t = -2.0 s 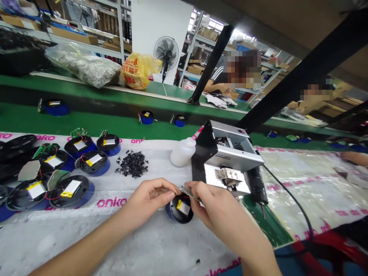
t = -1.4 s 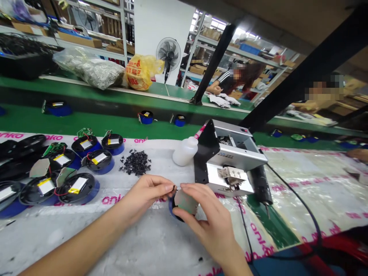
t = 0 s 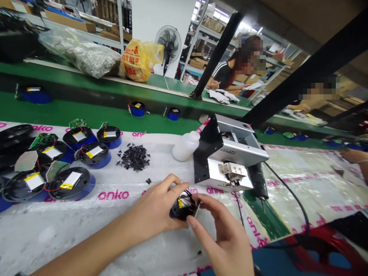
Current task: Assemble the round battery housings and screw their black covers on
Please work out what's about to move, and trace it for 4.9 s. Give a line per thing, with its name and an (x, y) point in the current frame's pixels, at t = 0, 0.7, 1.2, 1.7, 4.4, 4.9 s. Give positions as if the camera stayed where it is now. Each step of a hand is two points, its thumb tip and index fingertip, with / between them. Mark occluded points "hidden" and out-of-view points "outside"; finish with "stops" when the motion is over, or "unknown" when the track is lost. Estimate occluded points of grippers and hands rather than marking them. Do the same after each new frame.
round blue battery housing with wired circuit board: (183, 206) (186, 205) (181, 202) (180, 203) (175, 199) (179, 197)
left hand: (189, 221)/(192, 189) (190, 195)/(191, 191) (187, 202)/(192, 194) (186, 201)/(191, 188) (186, 196)/(178, 186) unknown
right hand: (193, 215)/(196, 199) (200, 216)/(199, 200) (188, 213)/(187, 195) (185, 214)/(181, 202) (362, 135)/(365, 121) (243, 167)/(241, 158)

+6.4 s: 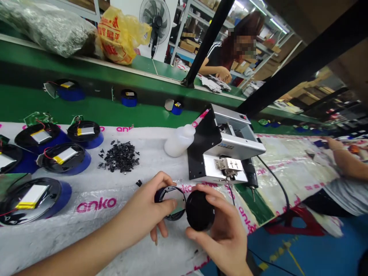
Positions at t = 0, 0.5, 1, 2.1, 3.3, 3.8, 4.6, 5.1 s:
round black cover: (200, 210) (193, 212) (175, 206) (175, 204) (174, 205) (176, 206) (176, 203) (178, 204)
left hand: (180, 198)/(174, 190) (179, 199)/(175, 190) (170, 202)/(176, 192) (179, 207)/(178, 192) (185, 206)/(178, 189) (180, 208)/(183, 193) (179, 206)/(181, 189) (179, 220)/(182, 187)
right hand: (190, 228)/(207, 200) (190, 218)/(194, 210) (177, 223)/(163, 190) (267, 168)/(271, 158) outside/(308, 160) (289, 219)/(251, 179) unknown

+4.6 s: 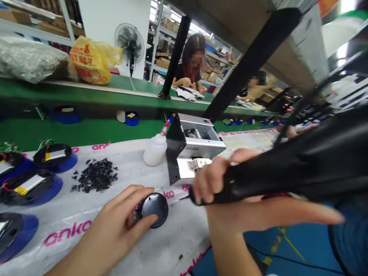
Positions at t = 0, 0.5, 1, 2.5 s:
black electric screwdriver: hidden (277, 131) hidden (236, 145)
left hand: (156, 213)/(160, 196) (159, 227)/(161, 193) (162, 232)/(164, 195) (162, 229)/(165, 197)

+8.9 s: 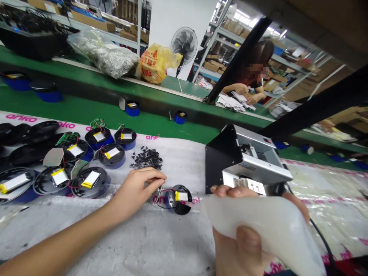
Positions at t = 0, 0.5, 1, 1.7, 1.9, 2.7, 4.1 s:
round blue battery housing with wired circuit board: (179, 199) (179, 199) (179, 199) (179, 199) (179, 199) (177, 198) (172, 202)
white glue bottle with pink nozzle: (262, 226) (266, 193) (270, 169) (205, 155) stops
left hand: (163, 180)/(167, 183) (163, 180)/(167, 183) (162, 177)/(166, 180) (161, 173)/(164, 174) (154, 163)/(157, 161) (167, 176)/(165, 175) (167, 182)/(169, 179)

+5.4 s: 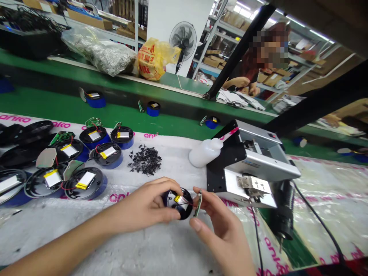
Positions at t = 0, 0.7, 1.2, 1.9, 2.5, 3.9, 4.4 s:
round blue battery housing with wired circuit board: (179, 203) (175, 210) (172, 209) (171, 211) (173, 211) (178, 211) hidden
left hand: (182, 215)/(186, 200) (183, 202)/(182, 208) (180, 201)/(180, 196) (175, 238)/(184, 204) (177, 238)/(185, 200) (184, 211)/(184, 198) unknown
right hand: (191, 216)/(193, 193) (186, 231)/(189, 202) (183, 237)/(184, 203) (182, 223)/(174, 213) (187, 222)/(176, 213) (184, 222)/(173, 206) (288, 171)/(287, 166)

